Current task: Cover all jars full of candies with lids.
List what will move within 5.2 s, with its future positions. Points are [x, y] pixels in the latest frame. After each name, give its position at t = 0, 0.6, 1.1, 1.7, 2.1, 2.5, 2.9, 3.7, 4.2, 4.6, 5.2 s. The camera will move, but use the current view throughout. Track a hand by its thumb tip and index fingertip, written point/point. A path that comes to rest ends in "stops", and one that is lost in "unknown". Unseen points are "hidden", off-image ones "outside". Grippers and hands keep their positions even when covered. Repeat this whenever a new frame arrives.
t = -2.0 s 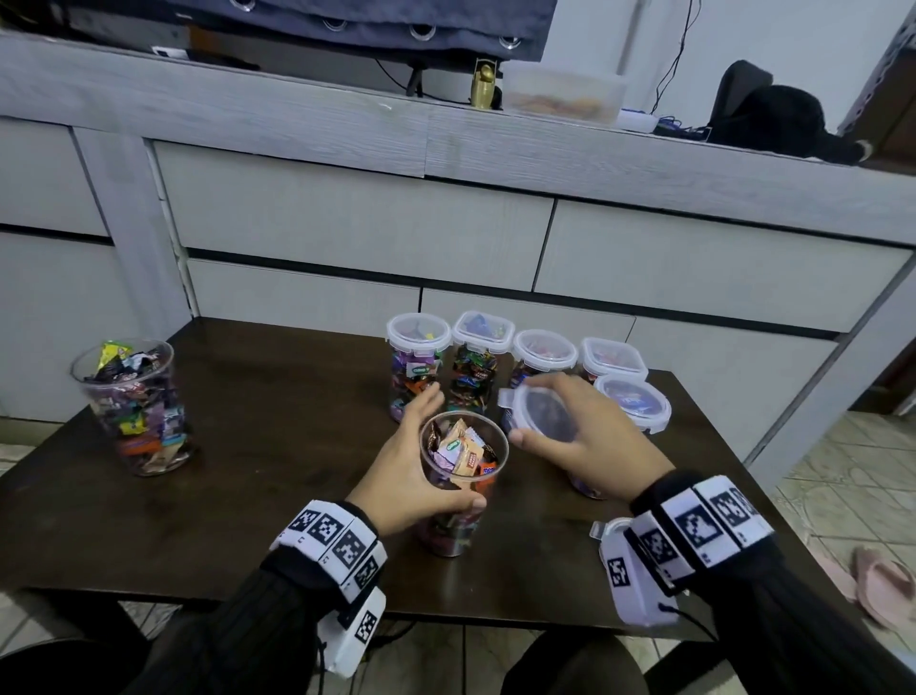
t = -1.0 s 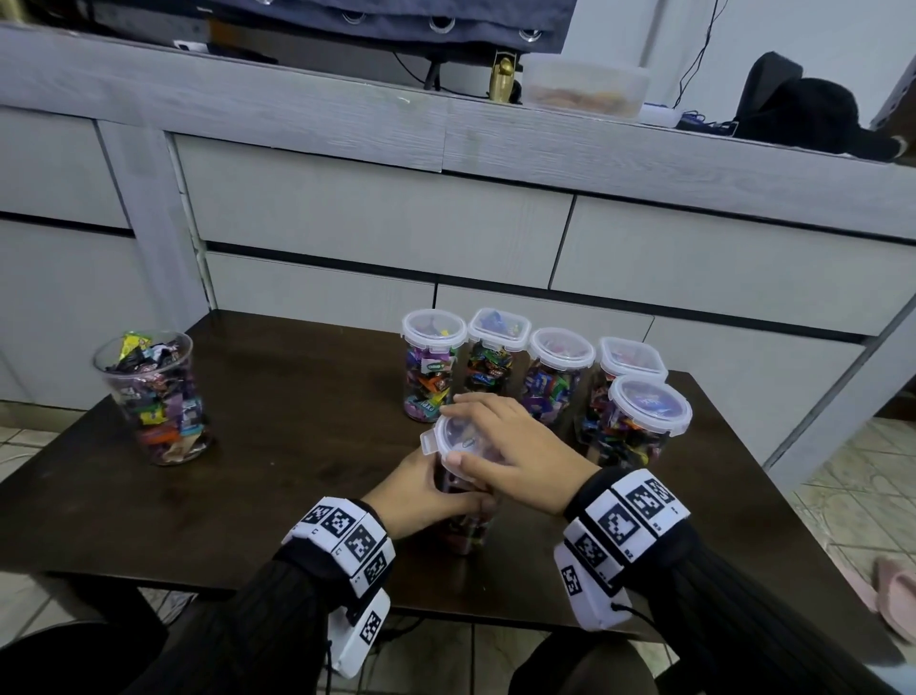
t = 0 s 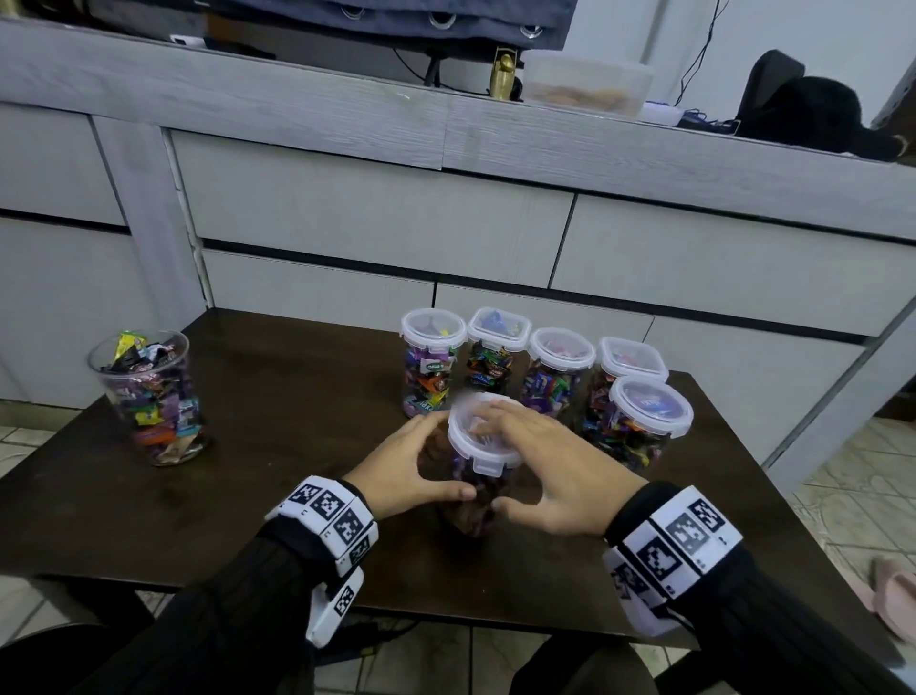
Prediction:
round clear candy jar: [477, 480] [485, 467] [491, 473] [485, 475] [485, 478] [510, 471] [720, 368] [749, 447] [690, 466] [711, 452] [711, 452]
round clear clip lid: [487, 428] [494, 416] [500, 418] [496, 426] [497, 431] [527, 418] [779, 319] [802, 405] [713, 414] [729, 416] [729, 416]
round candy jar with yellow wrapper: [153, 400] [153, 400] [153, 400] [153, 400] [153, 400] [153, 400] [153, 400] [153, 400] [153, 400] [153, 400] [184, 399]
round clear clip lid: [661, 558] [661, 558] [661, 558] [661, 558] [661, 558] [661, 558] [661, 558] [661, 558] [661, 558] [661, 558] [628, 562]
left hand: [477, 489]/[465, 410] [477, 479]/[460, 401] [507, 491]/[486, 408] [513, 497]/[492, 414] [510, 500]/[489, 414] [465, 526]/[449, 464] [457, 527]/[448, 466] [458, 528]/[448, 467] [456, 500]/[449, 460] [292, 339]/[234, 302] [222, 376]/[116, 337]
right hand: [489, 493]/[471, 412] [538, 452]/[504, 411] [488, 454]/[481, 412] [476, 459]/[479, 401] [470, 482]/[473, 415] [503, 476]/[502, 408] [719, 366]/[760, 296] [760, 422]/[800, 385] [683, 453]/[711, 402] [636, 482]/[658, 484] [595, 566]/[626, 503]

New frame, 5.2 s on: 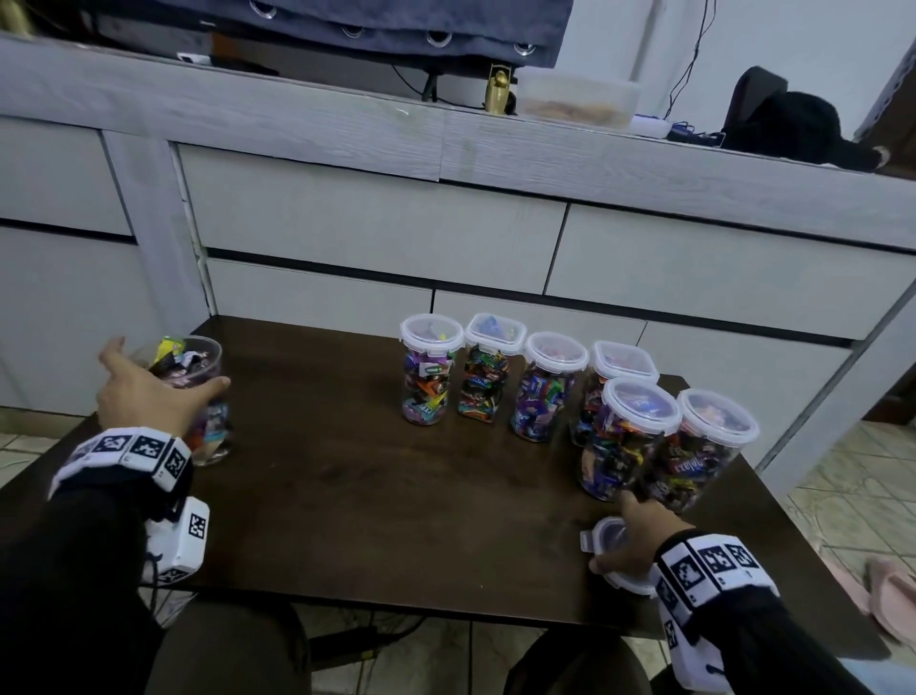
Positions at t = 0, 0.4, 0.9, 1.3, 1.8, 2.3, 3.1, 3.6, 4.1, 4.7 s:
round candy jar with yellow wrapper: [192, 401] [347, 434] [464, 492] [461, 492] [460, 495] [468, 487] [481, 484] [497, 481] [495, 484] [510, 471]
round clear clip lid: [618, 552] [555, 483] [475, 432] [476, 439] [467, 440] [478, 439] [493, 443] [508, 441] [502, 439] [521, 428]
left hand: [227, 380]/[126, 342] [374, 441]/[336, 370] [495, 499]/[468, 411] [491, 497]/[472, 413] [490, 490]/[470, 406] [486, 502]/[473, 406] [498, 515]/[483, 418] [518, 512]/[499, 418] [522, 509]/[510, 418] [511, 497]/[492, 419]
right hand: [589, 562]/[620, 501] [534, 509]/[547, 449] [454, 465]/[448, 394] [461, 465]/[456, 409] [453, 464]/[447, 409] [473, 456]/[456, 421] [493, 499]/[478, 424] [524, 430]/[496, 425] [479, 471]/[481, 427] [575, 461]/[532, 447]

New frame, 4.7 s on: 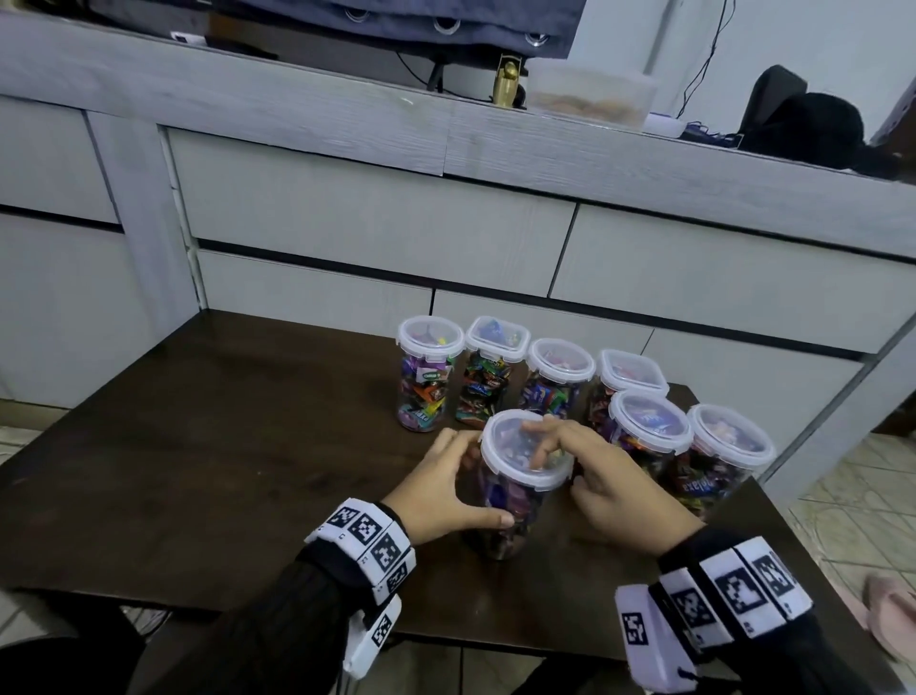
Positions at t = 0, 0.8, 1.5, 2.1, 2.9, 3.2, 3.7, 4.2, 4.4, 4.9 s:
round candy jar with yellow wrapper: [512, 496] [502, 492] [498, 435] [472, 421] [329, 374] [321, 333] [321, 307] [335, 297] stops
round clear clip lid: [525, 447] [514, 439] [510, 389] [483, 371] [327, 327] [322, 289] [324, 266] [334, 265] stops
round lidded candy jar: [426, 374] [426, 374] [435, 375] [381, 393] [269, 360] [278, 321] [284, 296] stops
round lidded jar of purple candies: [554, 380] [554, 380] [554, 380] [554, 380] [554, 380] [554, 380] [554, 380] [554, 380] [554, 380] [537, 397]
left hand: [511, 518]/[492, 431] [473, 488]/[484, 418] [448, 374]/[452, 322] [387, 383]/[404, 336] [262, 343]/[286, 307] [266, 305]/[287, 276] [274, 277]/[289, 252] [329, 283]/[339, 252] [426, 320]/[444, 285] [476, 358]/[517, 325]
right hand: [581, 482]/[536, 468] [519, 497]/[491, 426] [524, 417]/[501, 377] [480, 427]/[463, 373] [338, 350]/[320, 321] [327, 305]/[319, 289] [328, 278]/[322, 266] [350, 319]/[350, 278] [447, 333]/[442, 298] [550, 376]/[552, 342]

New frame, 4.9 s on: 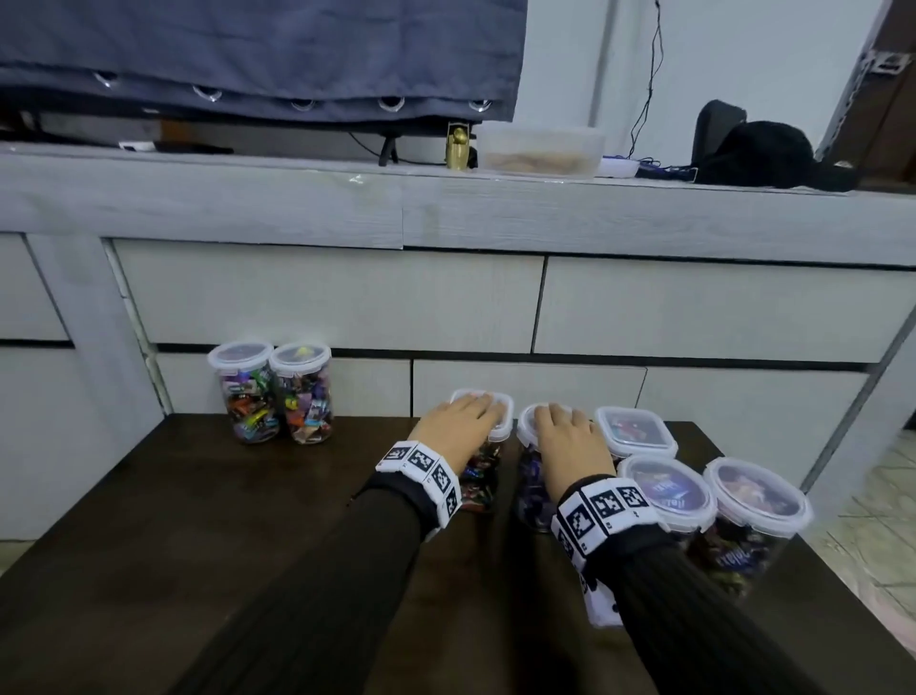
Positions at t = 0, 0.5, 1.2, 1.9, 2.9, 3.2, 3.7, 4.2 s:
square lidded candy jar: [481, 456] [389, 432] [363, 393] [355, 390] stops
round lidded jar of purple candies: [535, 473] [451, 440] [405, 392] [412, 382] stops
square lidded candy jar: [631, 444] [631, 444] [631, 444] [631, 444] [590, 458] [543, 439] [514, 400] [513, 393]
round candy jar with bluish lid: [664, 513] [664, 513] [664, 513] [664, 513] [506, 478] [480, 445] [470, 399] [475, 393]
left hand: [463, 436]/[501, 393] [366, 413]/[387, 368] [354, 363]/[368, 343] [451, 391]/[464, 371] [515, 479]/[519, 417] [477, 431]/[490, 389] [464, 375]/[475, 356] [458, 390]/[481, 346]
right hand: [546, 447]/[542, 408] [458, 419]/[447, 391] [414, 366]/[404, 353] [481, 364]/[478, 354] [581, 452]/[595, 407] [563, 424]/[541, 386] [529, 377]/[517, 357] [531, 392]/[515, 346]

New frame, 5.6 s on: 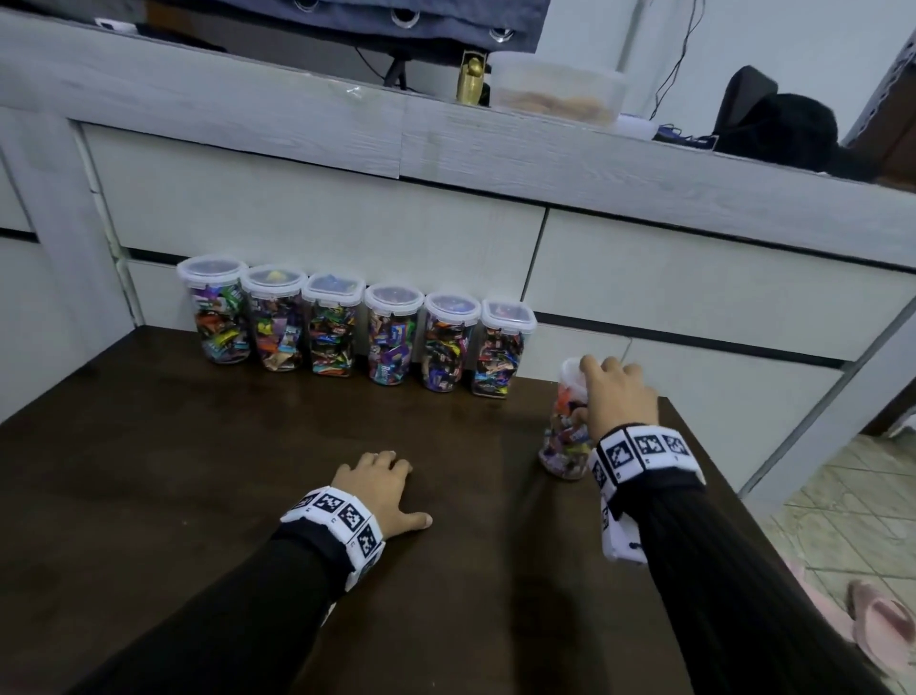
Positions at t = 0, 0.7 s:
round clear candy jar: [568, 427] [536, 360]
round clear clip lid: [578, 377] [546, 319]
left hand: [432, 516]/[408, 463] [432, 492]/[408, 438]
right hand: [581, 410]/[586, 369] [553, 348]/[556, 322]

